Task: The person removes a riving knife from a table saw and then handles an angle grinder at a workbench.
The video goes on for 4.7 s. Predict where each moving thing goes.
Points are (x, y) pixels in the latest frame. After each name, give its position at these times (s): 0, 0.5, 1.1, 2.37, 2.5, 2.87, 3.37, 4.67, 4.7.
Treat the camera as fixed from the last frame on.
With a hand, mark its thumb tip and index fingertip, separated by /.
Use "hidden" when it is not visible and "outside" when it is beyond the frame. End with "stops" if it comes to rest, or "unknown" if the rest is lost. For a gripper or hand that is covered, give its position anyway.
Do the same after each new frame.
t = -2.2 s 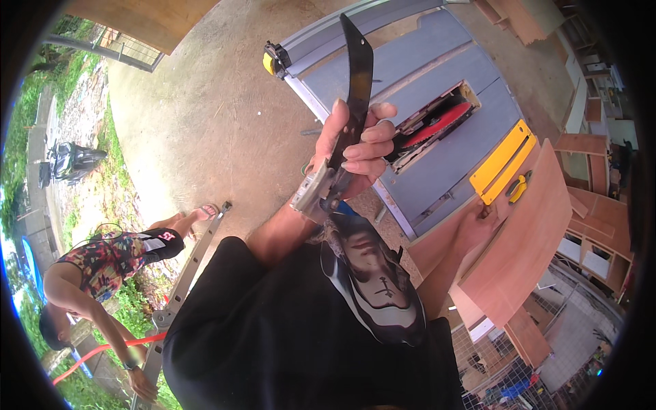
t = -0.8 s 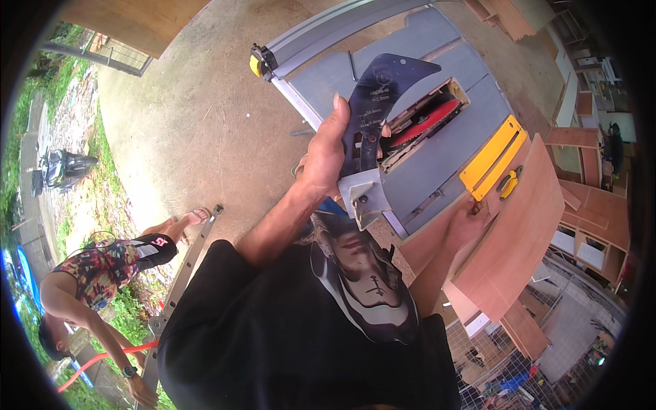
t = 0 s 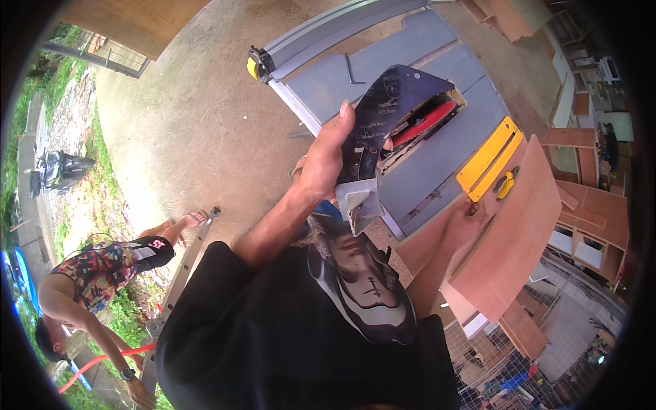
black curved riving knife with metal bracket: (371, 125) (380, 132) (382, 135) (303, 100) (300, 83) (304, 62) (356, 98) (453, 199) (454, 198)
left hand: (342, 101)/(383, 125) (357, 111)/(391, 125) (356, 110)/(388, 132) (292, 92)/(316, 104) (290, 77)/(313, 92) (294, 54)/(311, 75) (356, 91)/(363, 100) (429, 121)/(424, 112) (428, 121)/(424, 111)
right hand: (470, 201)/(475, 200) (471, 202)/(477, 200) (469, 203)/(477, 199) (472, 195)/(479, 198) (449, 165)/(447, 168) (431, 143)/(430, 150) (357, 143)/(392, 138) (416, 223)/(453, 219) (416, 223)/(453, 219)

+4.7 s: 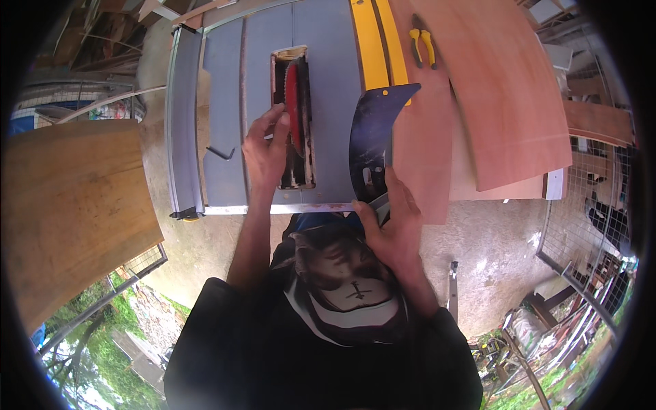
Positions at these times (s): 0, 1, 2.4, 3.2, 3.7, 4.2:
black curved riving knife with metal bracket: (370, 143) (394, 145) stops
red circular saw blade: (294, 102) (281, 109) (279, 108) (276, 108) (278, 108) (271, 108)
left hand: (285, 116)/(280, 109) (273, 102)/(267, 106) (273, 106)/(264, 110) (269, 106)/(259, 111) (272, 106)/(262, 111) (274, 138)/(258, 135)
right hand: (362, 204)/(389, 162) (408, 194)/(416, 157) stops

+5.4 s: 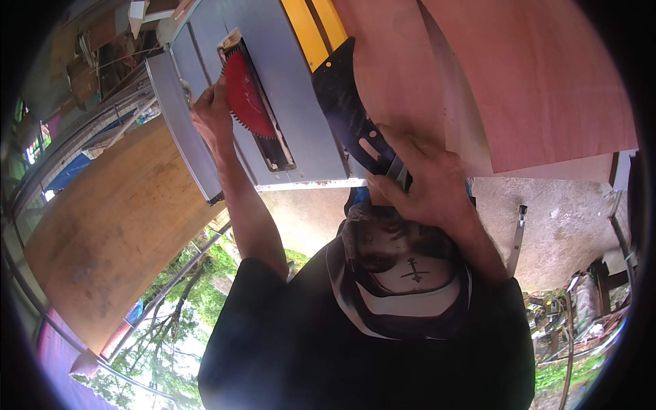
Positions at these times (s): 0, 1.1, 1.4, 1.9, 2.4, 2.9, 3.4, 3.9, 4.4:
black curved riving knife with metal bracket: (348, 113) (349, 112) (352, 112) (354, 113) (355, 113) (354, 114) (360, 110) (369, 105) (381, 104)
left hand: (222, 77)/(218, 85) (225, 91)/(231, 96) (228, 98)/(235, 98) stops
right hand: (379, 179)/(382, 126) (382, 179)/(385, 124) (382, 179)/(385, 126) (384, 177)/(388, 126) (384, 177)/(389, 126) (384, 177)/(388, 126) (384, 173)/(391, 123) (389, 165)/(398, 122) (386, 156)/(401, 144)

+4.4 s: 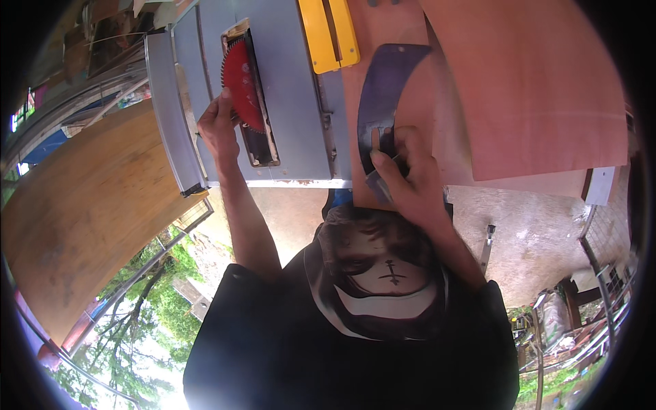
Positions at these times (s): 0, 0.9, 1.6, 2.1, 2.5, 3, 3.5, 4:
right hand: (376, 157)/(391, 148) (369, 145)/(390, 144) stops

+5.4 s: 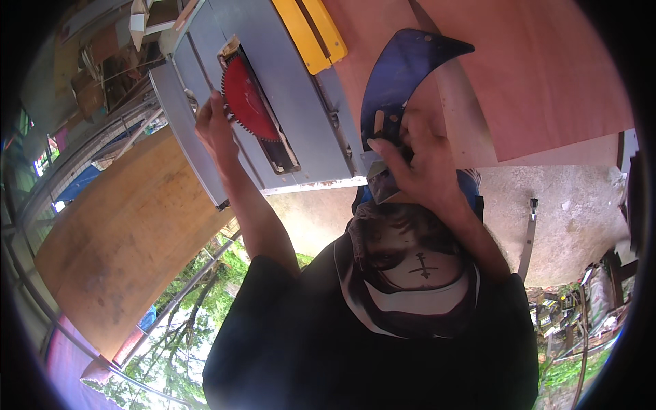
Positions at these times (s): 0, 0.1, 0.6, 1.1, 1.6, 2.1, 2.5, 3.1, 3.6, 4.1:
left hand: (216, 92)/(220, 95) (226, 107)/(229, 108) (244, 126)/(242, 128) (233, 115)/(229, 117) (221, 98)/(222, 100) (220, 95)/(221, 98) (213, 71)/(213, 77) (226, 109)/(225, 108) (231, 106)/(228, 102) (225, 96)/(228, 93)
right hand: (379, 145)/(398, 127) (375, 147)/(398, 128) (374, 148)/(397, 127) (376, 148)/(399, 130) (375, 148)/(398, 128) (374, 147)/(396, 122) (376, 147)/(399, 124) (377, 145)/(397, 126) (389, 136)/(402, 131) (386, 136)/(403, 133)

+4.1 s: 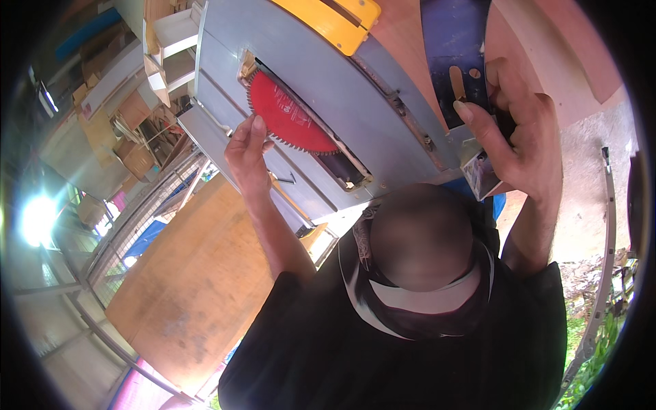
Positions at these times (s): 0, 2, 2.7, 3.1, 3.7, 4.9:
black curved riving knife with metal bracket: (454, 41) (458, 56) (458, 51) (458, 48) (465, 44) (488, 41)
left hand: (257, 117)/(262, 114) (242, 97)/(244, 103) (295, 145)/(290, 144) (252, 114)/(250, 116) (294, 142)/(291, 142) (304, 132)/(309, 130)
right hand: (470, 103)/(489, 92) (473, 126)/(489, 104) (472, 121)/(484, 96) (471, 119)/(486, 94) (476, 107)/(488, 90) (496, 81)/(491, 54)

